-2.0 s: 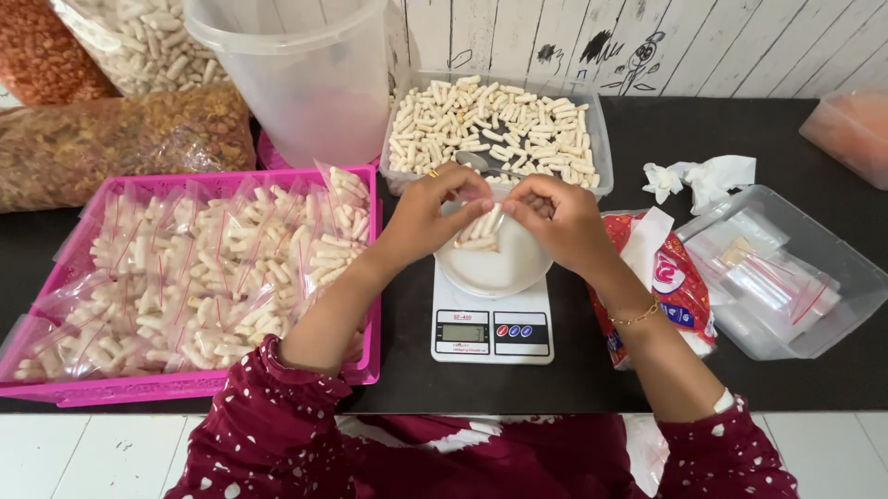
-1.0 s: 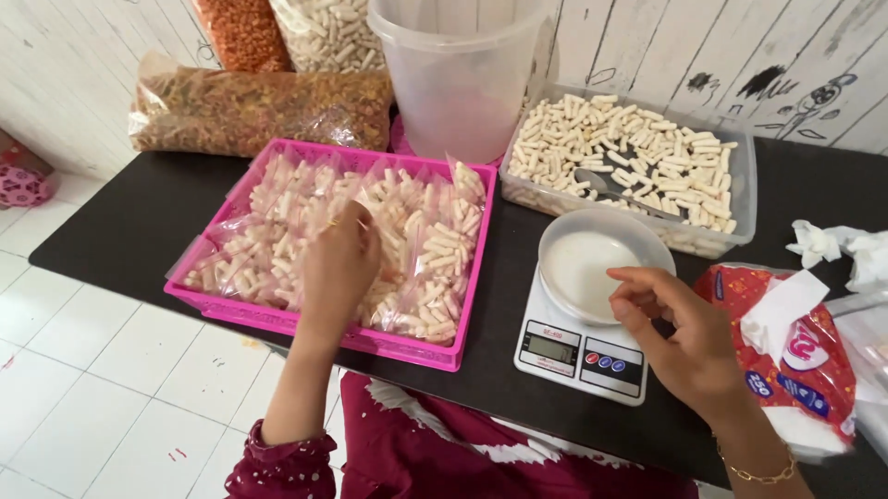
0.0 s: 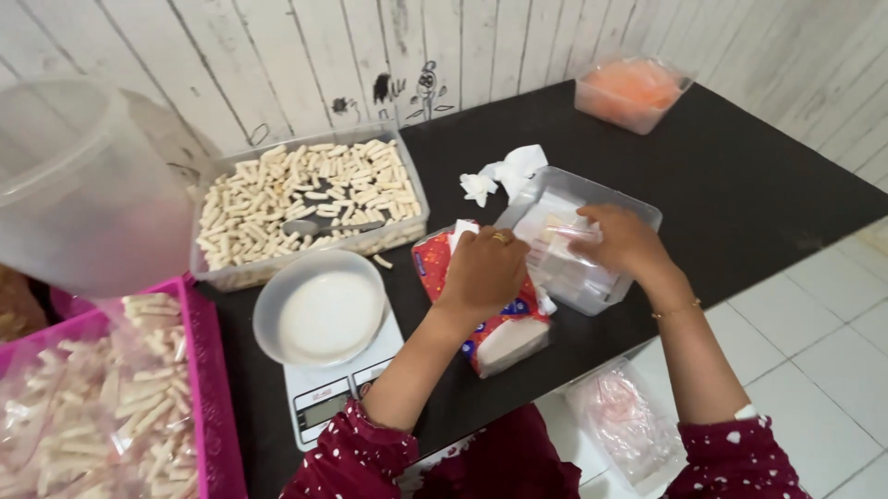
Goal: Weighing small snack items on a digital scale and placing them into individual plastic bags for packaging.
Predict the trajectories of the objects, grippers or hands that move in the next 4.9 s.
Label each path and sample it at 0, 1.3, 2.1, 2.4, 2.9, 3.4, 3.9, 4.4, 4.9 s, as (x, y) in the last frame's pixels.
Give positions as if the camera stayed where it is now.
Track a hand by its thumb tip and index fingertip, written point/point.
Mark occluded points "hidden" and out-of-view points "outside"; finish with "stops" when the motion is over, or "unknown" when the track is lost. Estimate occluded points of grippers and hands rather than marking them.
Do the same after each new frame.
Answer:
small clear zip bag: hidden hidden (575, 248) (553, 239) (546, 228) (544, 247) (469, 193) (321, 135) (308, 172)
left hand: (520, 260)/(515, 259) (508, 272)/(515, 268) (512, 270)/(519, 262) (518, 255)/(523, 236) (504, 253)/(509, 245) (513, 267)/(512, 263) (462, 197)/(465, 149) (301, 126)/(288, 116) (295, 163)/(296, 162)
right hand: (571, 244)/(580, 216) (544, 268)/(536, 259) (576, 231)/(569, 214) (569, 213)/(566, 201) (561, 214)/(555, 209) (541, 231)/(547, 229) (467, 190)/(469, 185) (337, 121)/(335, 103) (295, 157)/(308, 140)

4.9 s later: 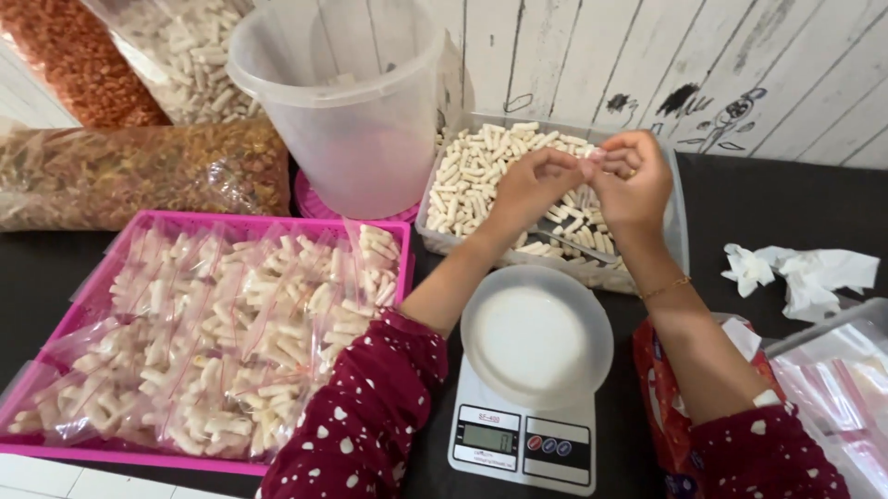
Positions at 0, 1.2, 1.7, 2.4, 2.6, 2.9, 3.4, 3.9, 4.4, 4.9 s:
small clear zip bag: (588, 180) (561, 194) (568, 195) (561, 186) (561, 184) (564, 191) (562, 180) (565, 186) (566, 189) (552, 183)
left hand: (590, 169)/(580, 163) (567, 179)/(566, 166) (572, 183)/(575, 175) (571, 183)/(567, 165) (568, 176)/(570, 163) (569, 188)/(569, 172) (560, 174)/(560, 161) (572, 184)/(570, 161) (570, 181)/(563, 158) (557, 169)/(554, 152)
right hand: (582, 158)/(606, 144) (575, 168)/(568, 177) (584, 166)/(571, 176) (565, 166)/(558, 167) (574, 166)/(562, 168) (575, 166)/(560, 171) (569, 167)/(564, 162) (569, 165)/(574, 167) (573, 174)/(574, 171) (550, 184)/(563, 161)

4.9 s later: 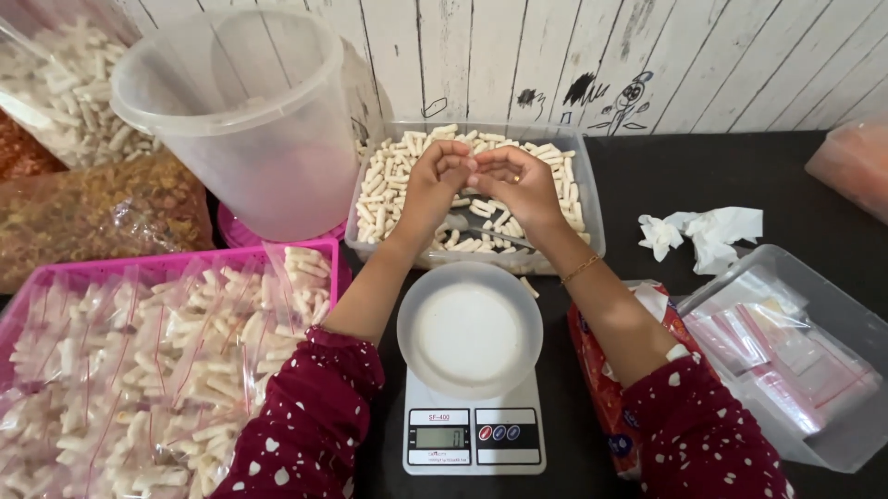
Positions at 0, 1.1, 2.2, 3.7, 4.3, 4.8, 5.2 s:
small clear zip bag: (470, 179) (473, 176) (478, 182) (475, 181) (421, 178) (418, 173) (413, 169)
metal spoon: (480, 230) (480, 230) (480, 230) hidden (478, 206) (475, 186) (480, 201)
left hand: (472, 165)/(468, 150) (478, 160)/(474, 157) (476, 184)/(464, 196) (479, 197)/(465, 179) (448, 187)/(420, 176) (448, 180)/(421, 169) (445, 174)/(415, 167)
right hand: (467, 180)/(477, 157) (480, 171)/(477, 162) (489, 183)/(475, 180) (485, 163)/(488, 177) (514, 197)/(508, 197) (499, 175)/(492, 177) (501, 177)/(492, 188)

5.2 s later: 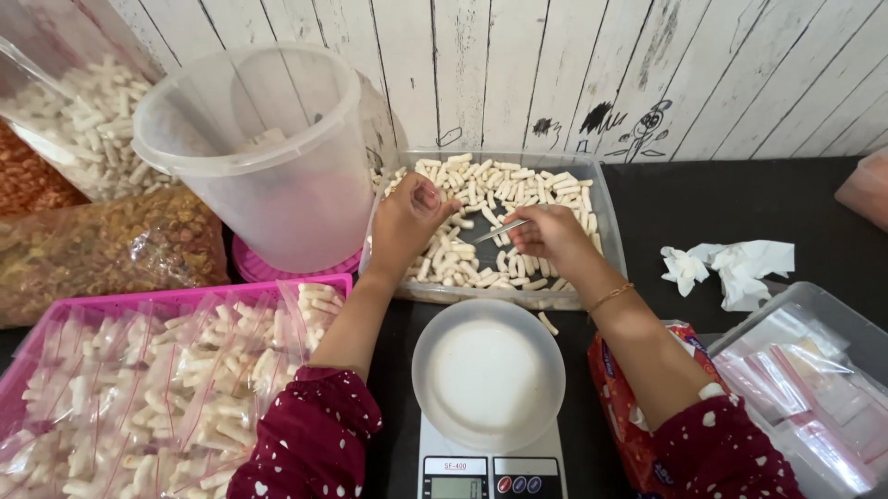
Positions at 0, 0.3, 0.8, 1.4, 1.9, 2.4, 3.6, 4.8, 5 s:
small clear zip bag: (429, 202) (427, 205) (450, 210) (459, 215) (456, 218) (453, 217) (438, 211) stops
metal spoon: (495, 233) (529, 197) (482, 191) (488, 195) (487, 193) (504, 177) (528, 192) (509, 219) (497, 230)
left hand: (461, 208)/(431, 201) (454, 207)/(427, 200) (478, 226)/(452, 206) (485, 232)/(464, 204) (495, 241)/(475, 212) (494, 239)/(472, 215) (455, 228)/(446, 211) (456, 212)/(439, 196) (459, 212)/(440, 196)
right hand: (517, 210)/(509, 220) (583, 162)/(568, 175) (500, 180)/(495, 183) (516, 178)/(508, 191) (511, 184)/(507, 193) (566, 147)/(538, 168) (584, 154)/(565, 170) (532, 187)/(527, 204) (516, 206)/(507, 219)

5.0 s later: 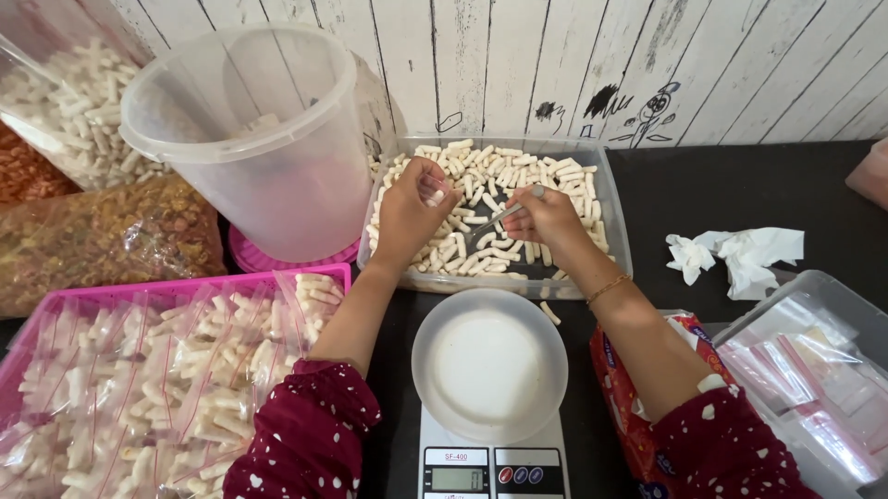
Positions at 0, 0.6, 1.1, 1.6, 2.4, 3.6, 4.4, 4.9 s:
small clear zip bag: (434, 193) (439, 195) (444, 196) (424, 186) (412, 185) (433, 190) (415, 184) (417, 185)
metal spoon: (498, 218) (519, 165) (476, 179) (523, 191) (509, 198) (488, 155) (492, 207) (515, 192)
left hand: (459, 199)/(440, 182) (461, 206)/(447, 189) (480, 206)/(460, 188) (452, 193)/(431, 179) (431, 186)/(414, 169) (461, 202)/(441, 183) (440, 185)/(416, 173) (441, 191)/(419, 175)
right hand: (518, 192)/(508, 206) (585, 135)/(568, 148) (504, 165)/(494, 175) (550, 158)/(541, 181) (541, 176)/(530, 184) (532, 140)/(516, 154) (529, 191)/(516, 198) (563, 174)/(547, 181)

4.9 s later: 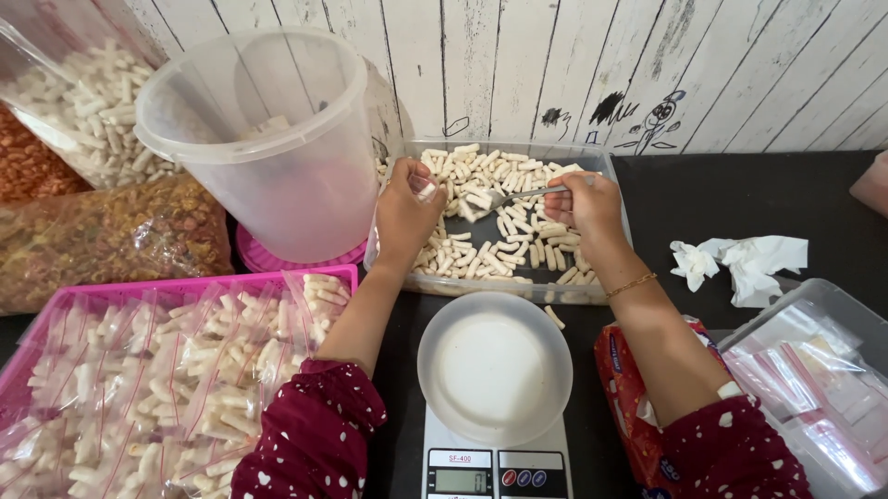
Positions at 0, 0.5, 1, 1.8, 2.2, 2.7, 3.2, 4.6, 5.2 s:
small clear zip bag: (423, 187) (450, 199) (449, 199) (444, 196) (456, 203) (428, 192) (430, 191) (447, 200) (437, 218)
metal spoon: (520, 195) (495, 183) (484, 188) (540, 153) (488, 186) (528, 175) (507, 220) (526, 210) (500, 254)
left hand: (447, 193)/(426, 177) (470, 216)/(451, 189) (477, 213)/(457, 189) (477, 207)/(457, 176) (490, 224)/(482, 175) (450, 198)/(433, 161) (451, 198)/(433, 162) (448, 187)/(441, 160) (461, 208)/(443, 189)
right hand: (568, 178)/(552, 185) (544, 158)/(525, 166) (509, 171)/(499, 180) (590, 126)/(573, 141) (521, 166)/(512, 177) (570, 146)/(560, 163) (544, 196)/(533, 206) (563, 188)/(555, 189) (507, 208)/(502, 236)

